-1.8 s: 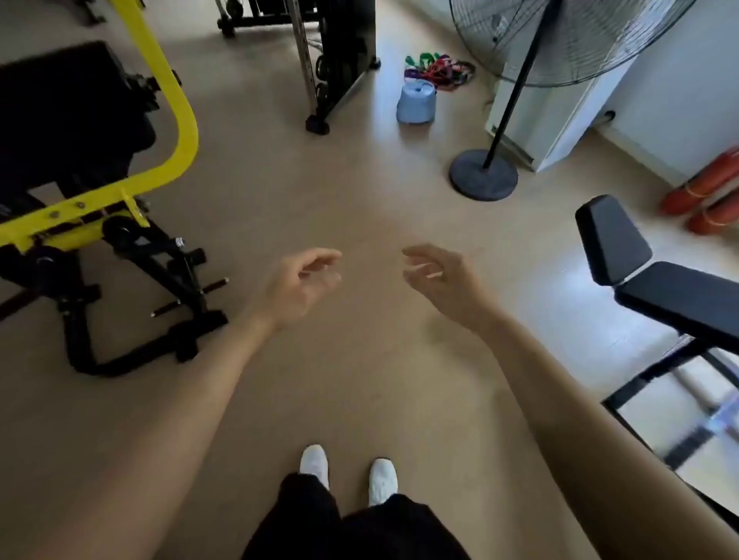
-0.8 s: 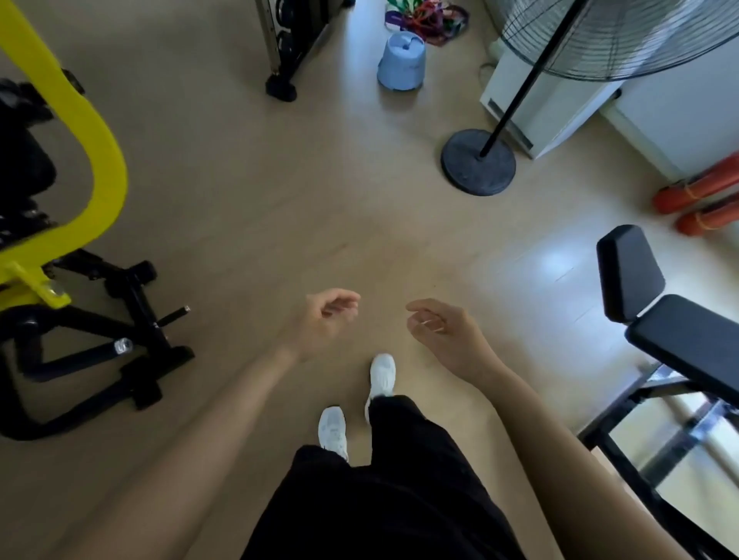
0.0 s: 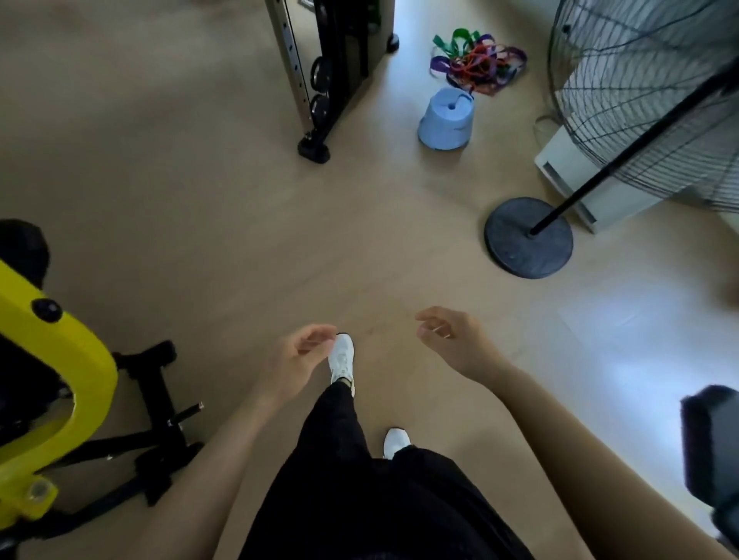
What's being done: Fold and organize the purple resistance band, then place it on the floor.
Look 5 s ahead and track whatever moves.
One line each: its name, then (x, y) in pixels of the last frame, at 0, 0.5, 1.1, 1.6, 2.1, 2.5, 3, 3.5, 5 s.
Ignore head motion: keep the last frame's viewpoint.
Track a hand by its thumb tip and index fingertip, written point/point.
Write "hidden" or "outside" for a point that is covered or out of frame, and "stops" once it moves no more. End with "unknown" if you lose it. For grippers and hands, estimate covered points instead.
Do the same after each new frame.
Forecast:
purple resistance band: (483, 62) (483, 62) (483, 62) (483, 62) (483, 62) (483, 62) (483, 62) (483, 62) outside
left hand: (332, 341)/(338, 332) (327, 154)/(333, 145) (379, 22)/(385, 19) outside outside outside outside (494, 25)/(493, 27) outside
right hand: (422, 330)/(417, 320) (393, 173)/(389, 168) (438, 24)/(435, 27) outside outside outside outside (500, 41)/(501, 44) outside

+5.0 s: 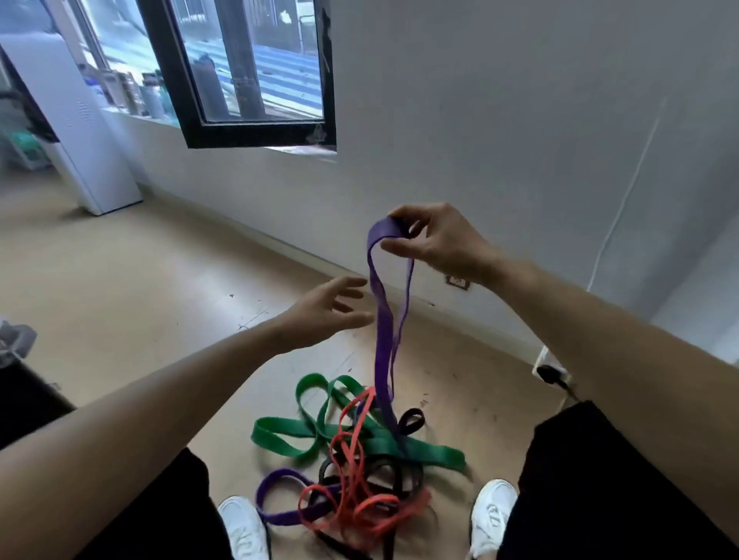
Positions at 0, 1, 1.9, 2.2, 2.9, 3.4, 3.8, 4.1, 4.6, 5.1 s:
purple resistance band: (385, 358) (390, 347) (333, 324) (352, 331) (365, 322) (364, 305) (359, 318) (371, 304) (376, 290) (368, 290)
left hand: (372, 316)/(369, 281) (356, 264)/(349, 260) (315, 230)/(311, 213) (297, 193)/(306, 196) (267, 285)/(268, 273) (322, 246)/(333, 237) (308, 226)/(316, 229) (268, 234)/(271, 244) (257, 259)/(248, 263) (237, 229)/(239, 238)
right hand: (382, 244)/(382, 228) (361, 319)/(371, 316) (318, 229)/(322, 223) (299, 272)/(304, 259) (337, 245)/(338, 235) (333, 233)/(338, 215) (333, 311)/(333, 301) (341, 303)/(345, 295) (364, 264)/(355, 263) (348, 268)/(328, 269)

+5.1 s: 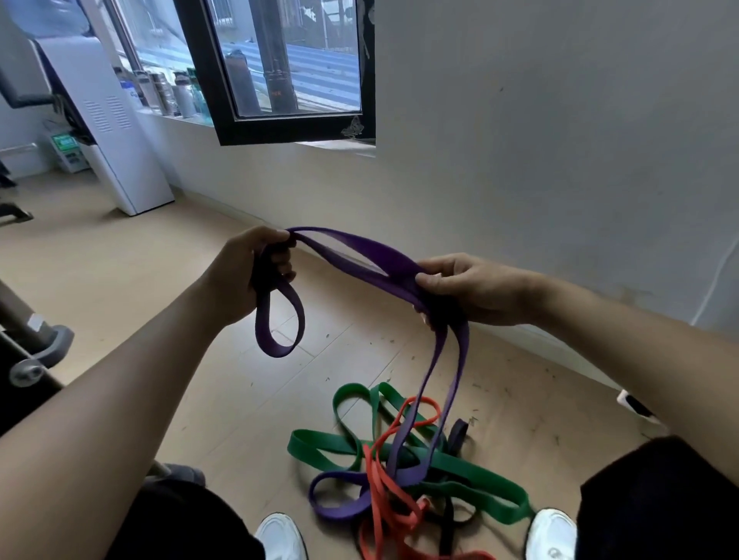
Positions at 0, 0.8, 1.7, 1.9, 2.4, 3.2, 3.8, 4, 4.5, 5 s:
purple resistance band: (427, 306) (443, 323) (443, 351) (438, 338) (448, 320) (422, 250) (427, 282) (408, 286) (402, 290) (380, 325)
left hand: (288, 239)/(290, 249) (330, 249)/(328, 255) (426, 295)/(418, 296) (409, 271)/(403, 272) (418, 253)/(414, 262) (339, 249)/(337, 256) (421, 274)/(415, 273) (409, 272)/(400, 272) (372, 319)/(373, 303) (397, 268)/(392, 270)
right hand: (418, 285)/(391, 286) (433, 304)/(420, 315) (432, 340)/(422, 323) (432, 325)/(422, 310) (427, 270)/(418, 240) (445, 277)/(437, 264) (432, 307)/(429, 291) (440, 332)/(441, 322) (438, 309)/(449, 310) (425, 351)/(421, 339)

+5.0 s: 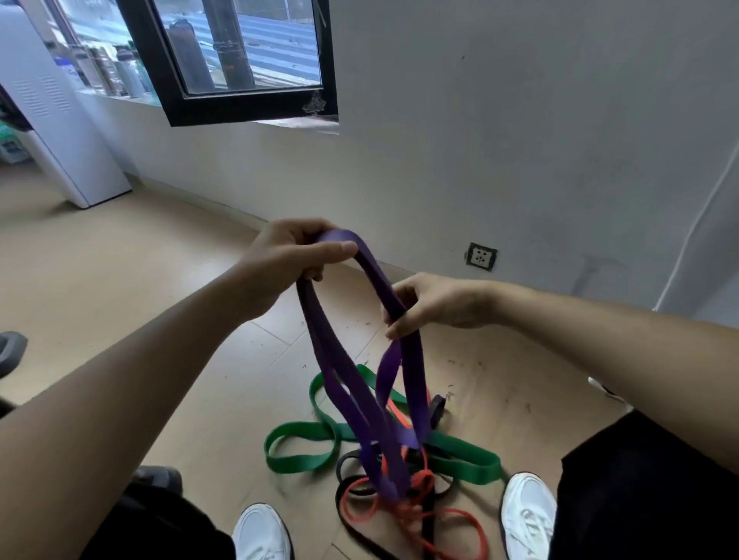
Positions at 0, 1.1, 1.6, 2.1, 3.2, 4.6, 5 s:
purple resistance band: (341, 312) (313, 290) (324, 273) (319, 302) (310, 268) (315, 291) (361, 265)
left hand: (354, 251)/(350, 253) (338, 246)/(337, 243) (326, 278)/(327, 278) (360, 248)/(356, 248) (296, 253)/(293, 255) (349, 260)/(351, 251) (356, 294)/(356, 280)
right hand: (389, 335)/(386, 323) (393, 302)/(382, 279) (393, 266)/(384, 250) (397, 297)/(379, 261) (442, 252)/(435, 238) (361, 257)/(356, 244) (435, 171)/(428, 168)

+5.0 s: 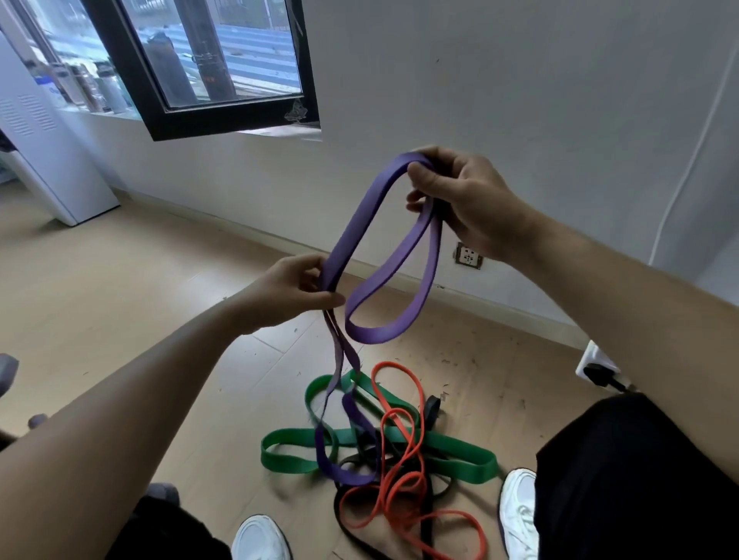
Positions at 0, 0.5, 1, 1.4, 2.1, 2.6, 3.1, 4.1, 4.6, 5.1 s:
purple resistance band: (341, 271) (362, 245) (381, 266) (387, 252) (378, 295) (394, 282) (403, 282) (404, 273) (376, 277) (397, 282)
left hand: (339, 300)/(338, 287) (381, 218)/(381, 205) (380, 246)/(376, 232) (369, 207)/(366, 183) (392, 193)/(379, 171) (381, 266)/(384, 251) (392, 230)/(396, 217) (415, 258)/(393, 246) (383, 243)/(368, 234) (406, 280)/(395, 258)
right hand: (406, 175)/(400, 173) (401, 249)/(395, 231) (398, 206)/(394, 194) (404, 235)/(398, 224) (369, 253)/(364, 247) (382, 231)/(378, 222) (397, 220)/(389, 214) (405, 199)/(404, 190) (437, 211)/(429, 199) (416, 283)/(404, 240)

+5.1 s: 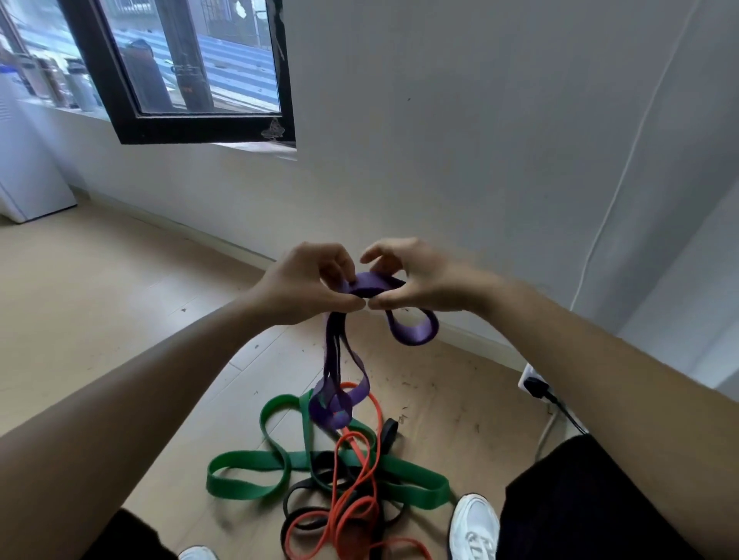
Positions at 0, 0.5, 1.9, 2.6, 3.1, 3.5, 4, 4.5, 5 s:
purple resistance band: (352, 306) (363, 301) (370, 287) (369, 286) (343, 308) (350, 300) (350, 303) (369, 305) (369, 295)
left hand: (360, 305)/(351, 282) (364, 315)/(365, 297) (371, 302)/(368, 283) (377, 309)/(376, 284) (367, 297)/(363, 263) (327, 328)/(337, 300) (324, 341)/(333, 323) (368, 318)/(368, 291) (353, 307)/(355, 289)
right hand: (370, 307)/(362, 266) (395, 267)/(385, 255) (382, 278)/(378, 256) (388, 264)/(384, 259) (376, 299)/(369, 280) (369, 293)/(364, 281) (375, 298)/(371, 287) (371, 301)/(368, 284) (394, 315)/(385, 287)

